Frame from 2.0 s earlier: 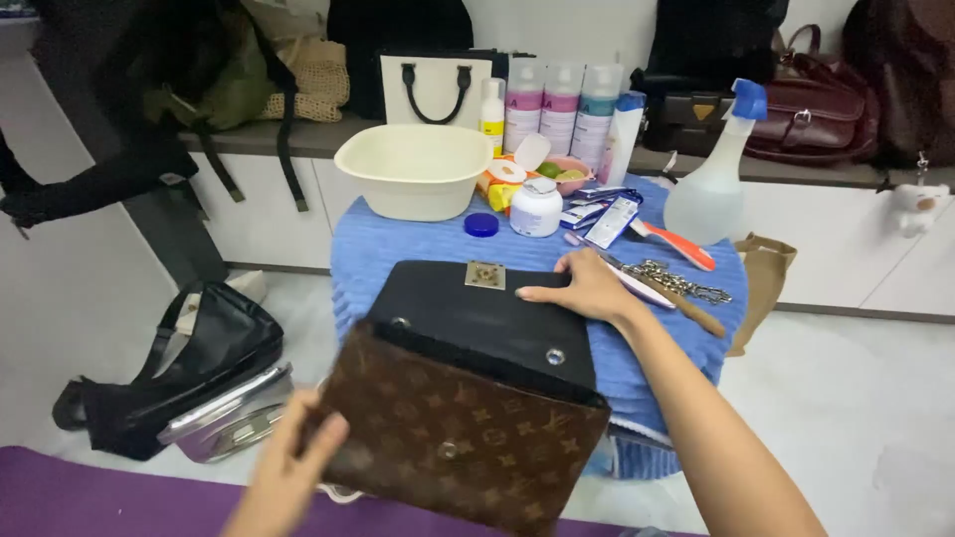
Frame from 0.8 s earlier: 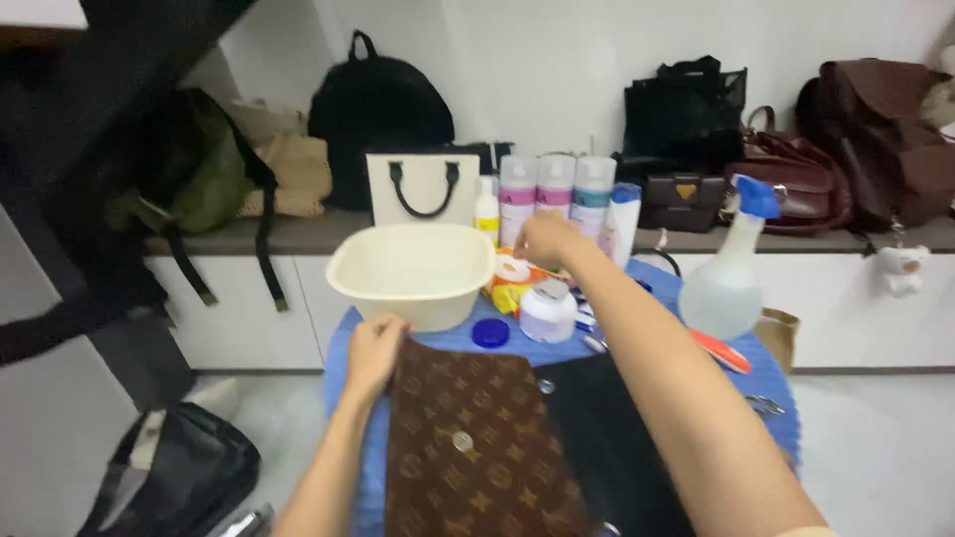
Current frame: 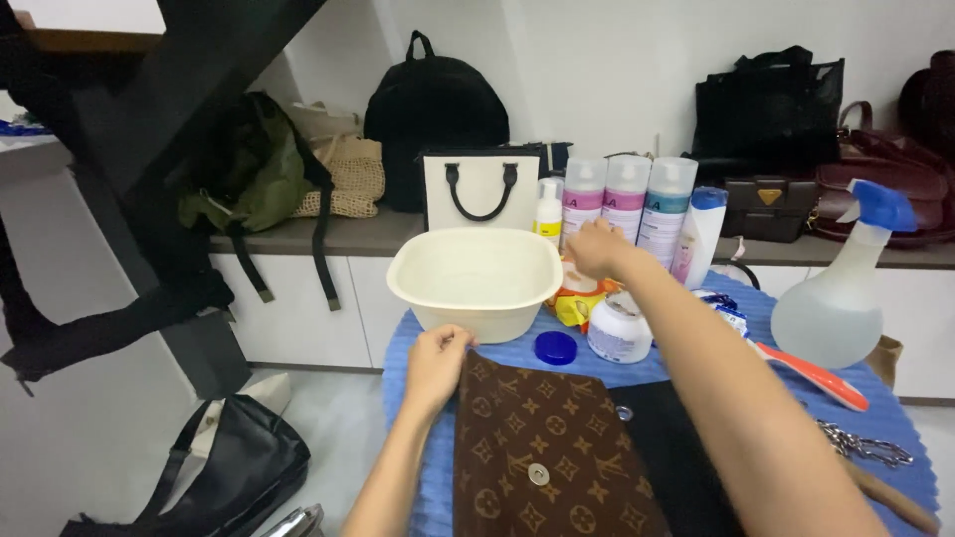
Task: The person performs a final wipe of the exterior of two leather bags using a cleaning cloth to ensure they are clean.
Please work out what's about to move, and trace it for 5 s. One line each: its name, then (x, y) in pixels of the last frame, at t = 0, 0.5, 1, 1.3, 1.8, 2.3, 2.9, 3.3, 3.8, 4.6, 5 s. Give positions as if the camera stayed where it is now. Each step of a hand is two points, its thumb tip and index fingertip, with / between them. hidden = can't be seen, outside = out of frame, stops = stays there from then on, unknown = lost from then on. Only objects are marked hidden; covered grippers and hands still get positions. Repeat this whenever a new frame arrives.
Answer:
brown monogram bag with black flap: (597, 459) (602, 457) (599, 463) (609, 464) (639, 526) (616, 510) (623, 505) (626, 503) (611, 511) (601, 514) (593, 515)
white cleaning wipe: hidden hidden (582, 264) (587, 208) (794, 381) (710, 483) (692, 442) (672, 424) outside (683, 461) outside
left hand: (468, 334)/(479, 344) (471, 335)/(481, 346) (472, 336)/(483, 346) (471, 334)/(480, 342) (516, 345)/(510, 329) (508, 351)/(520, 345) (497, 355)/(516, 354) (495, 354)/(517, 354) (490, 361)/(516, 350) (493, 366)/(520, 359) (486, 365)/(508, 358)
right hand: (578, 258)/(575, 258) (560, 283)/(570, 265) (582, 236)/(577, 245) (635, 167)/(621, 171) (827, 316)/(795, 296) outside/(675, 475) (679, 484)/(648, 445) (709, 446)/(689, 464) outside/(692, 533) (676, 524)/(645, 492) outside

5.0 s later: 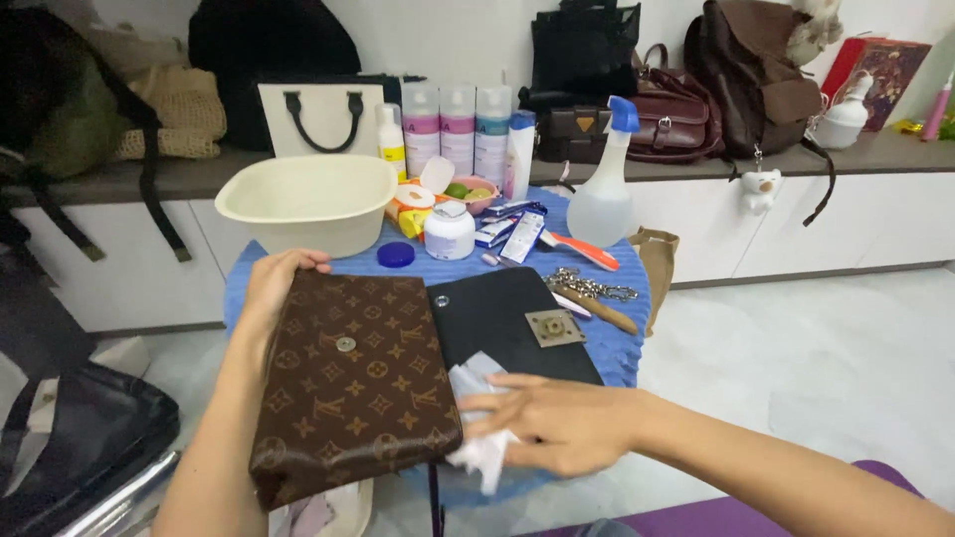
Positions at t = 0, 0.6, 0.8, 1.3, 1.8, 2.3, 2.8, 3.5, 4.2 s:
white cleaning wipe: (480, 418) (531, 366) (563, 390) (505, 381) (487, 416) (567, 376) (512, 371) (528, 325) (474, 333)
right hand: (492, 453)/(471, 460) (527, 436)/(503, 384) (573, 402)/(542, 374) (483, 424)/(488, 360) (502, 458)/(460, 405) (580, 413)/(552, 362) (482, 424)/(475, 377) (519, 339)/(504, 318) (482, 342)/(455, 330)

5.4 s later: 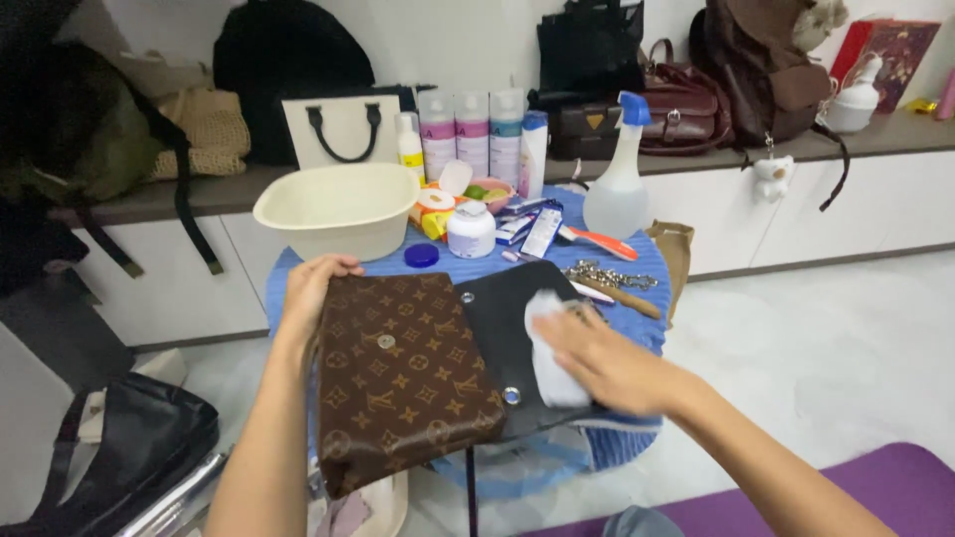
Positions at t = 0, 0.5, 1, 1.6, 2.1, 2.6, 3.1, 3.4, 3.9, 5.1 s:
brown monogram bag with black flap: (460, 365) (455, 366) (465, 368) (426, 369) (382, 365) (385, 359) (396, 344) (405, 328) (427, 352) (424, 352)
white cleaning wipe: (555, 349) (622, 351) (692, 298) (461, 263) (427, 246) (450, 204) (501, 235) (492, 262) (533, 184) (457, 409)
left hand: (343, 273)/(360, 263) (348, 271)/(360, 263) (640, 460)/(607, 382) (479, 332)/(470, 287) (406, 353)/(396, 319) (399, 376)/(389, 332) (388, 311)/(376, 270) (371, 289)/(352, 252) (439, 305)/(437, 266) (495, 298)/(455, 254)
right hand: (553, 355)/(526, 328) (632, 352)/(610, 326) (725, 293)/(693, 272) (491, 280)/(454, 266) (451, 234)/(440, 218) (475, 210)/(461, 195) (501, 240)/(480, 238) (499, 275)/(479, 281) (558, 188)/(545, 166) (505, 447)/(468, 439)

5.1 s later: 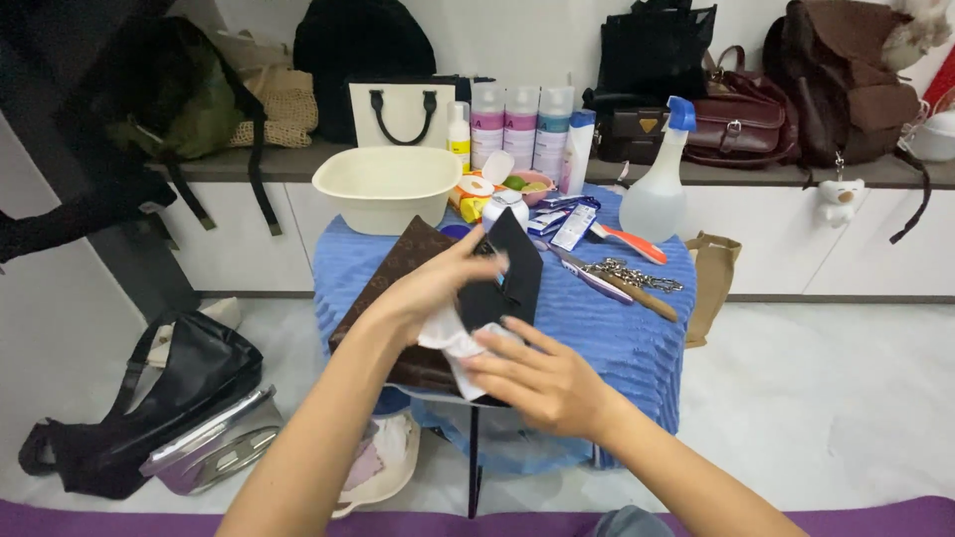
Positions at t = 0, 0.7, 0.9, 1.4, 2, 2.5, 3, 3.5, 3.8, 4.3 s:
brown monogram bag with black flap: (445, 306) (477, 306) (509, 310) (500, 314) (500, 317) (503, 320) (502, 320) (509, 322) (505, 322) (500, 319)
white cleaning wipe: (463, 349) (456, 396) (458, 406) (495, 300) (463, 321) (472, 299) (459, 278) (410, 281) (407, 255) (403, 293)
left hand: (511, 263)/(484, 225) (570, 260)/(553, 191) (587, 263)/(588, 215) (418, 228)/(409, 214) (423, 235)/(416, 214) (418, 236)/(412, 216) (419, 234)/(413, 219) (394, 237)/(410, 225) stops
right hand: (498, 386)/(469, 378) (483, 430)/(457, 414) (500, 460)/(464, 430) (502, 288)/(498, 251) (479, 333)/(442, 339) (478, 286)/(458, 305) (444, 260)/(452, 289) (413, 291)/(393, 278) (391, 274)/(391, 265) (416, 324)/(397, 328)

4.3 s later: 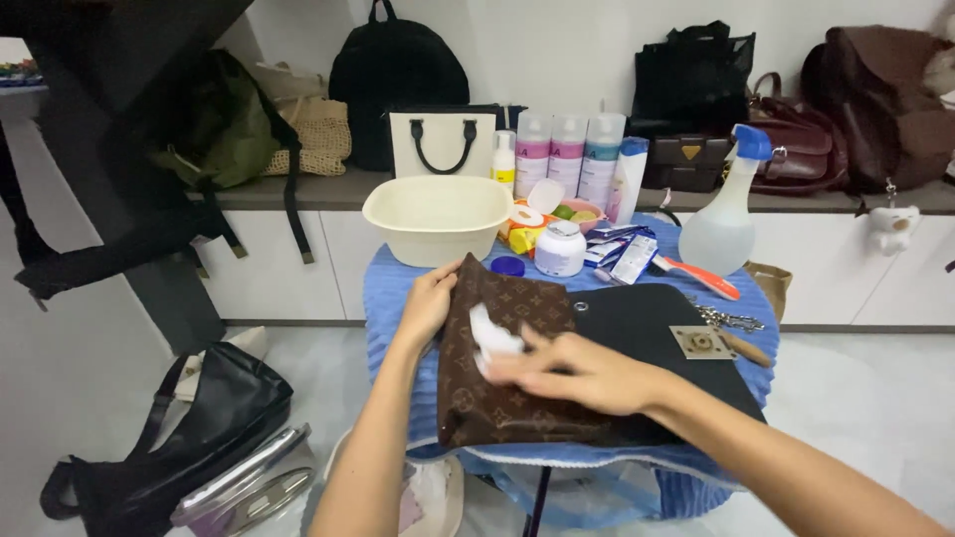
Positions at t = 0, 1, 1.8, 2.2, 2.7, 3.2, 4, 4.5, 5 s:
brown monogram bag with black flap: (570, 361) (575, 363) (590, 367) (582, 357) (575, 353) (577, 359) (574, 363) (570, 371) (559, 371)
white cleaning wipe: (494, 342) (517, 362) (650, 398) (569, 419) (576, 397) (488, 409) (486, 410) (453, 446) (444, 385)
left hand: (456, 276)/(468, 261) (454, 269)/(473, 259) (524, 470)/(535, 359) (509, 386)/(510, 355) (497, 388)/(513, 357) (489, 385)/(507, 366) (482, 373)/(517, 361) (371, 375)/(422, 335) (448, 411)/(424, 355)
right hand: (514, 378)/(484, 379) (527, 376)/(501, 337) (631, 409)/(669, 371) (574, 436)/(576, 432) (572, 405)/(574, 388) (490, 450)/(473, 412) (468, 399)/(443, 432) (444, 461)/(435, 435) (500, 384)/(497, 323)

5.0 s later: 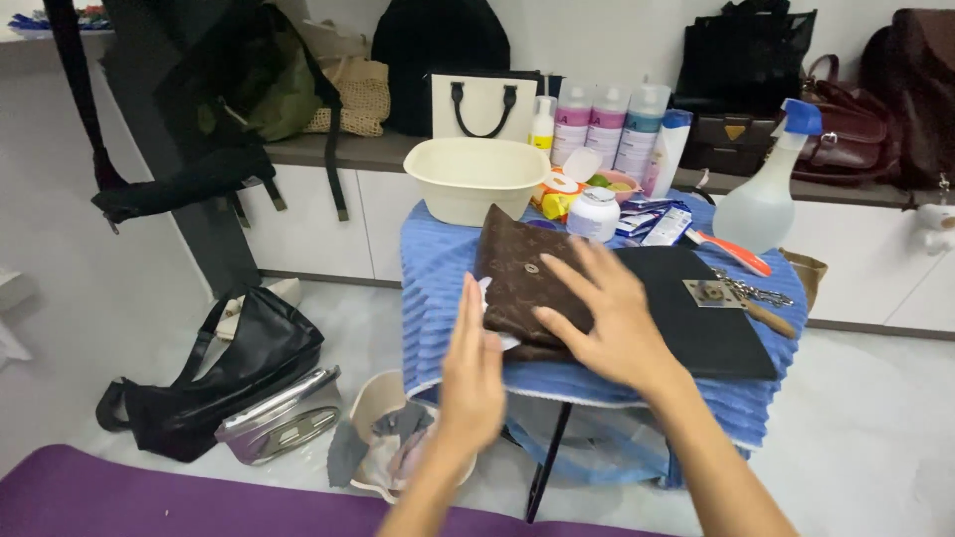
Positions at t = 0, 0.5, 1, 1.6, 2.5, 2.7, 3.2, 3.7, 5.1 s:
brown monogram bag with black flap: (600, 301) (594, 288) (589, 287) (592, 281) (656, 256) (674, 260) (674, 270) (678, 261) (688, 243)
white cleaning wipe: (489, 310) (495, 245) hidden hidden (580, 158) (609, 167) (686, 193) (771, 221) (766, 308)
left hand: (493, 333)/(472, 282) (489, 271)/(498, 237) (492, 220)/(491, 216) (503, 187)/(503, 200) (575, 164)/(593, 152) (616, 145)/(638, 149) (647, 140)/(667, 165) (749, 273)/(813, 223) (779, 336)/(785, 286)
right hand: (542, 313)/(543, 258) (532, 323)/(515, 285) (537, 324)/(517, 286) (531, 352)/(518, 283) (668, 279)/(673, 285) (683, 303)/(699, 269) (681, 319)/(696, 287) (689, 318)/(690, 287) (788, 264)/(724, 252)

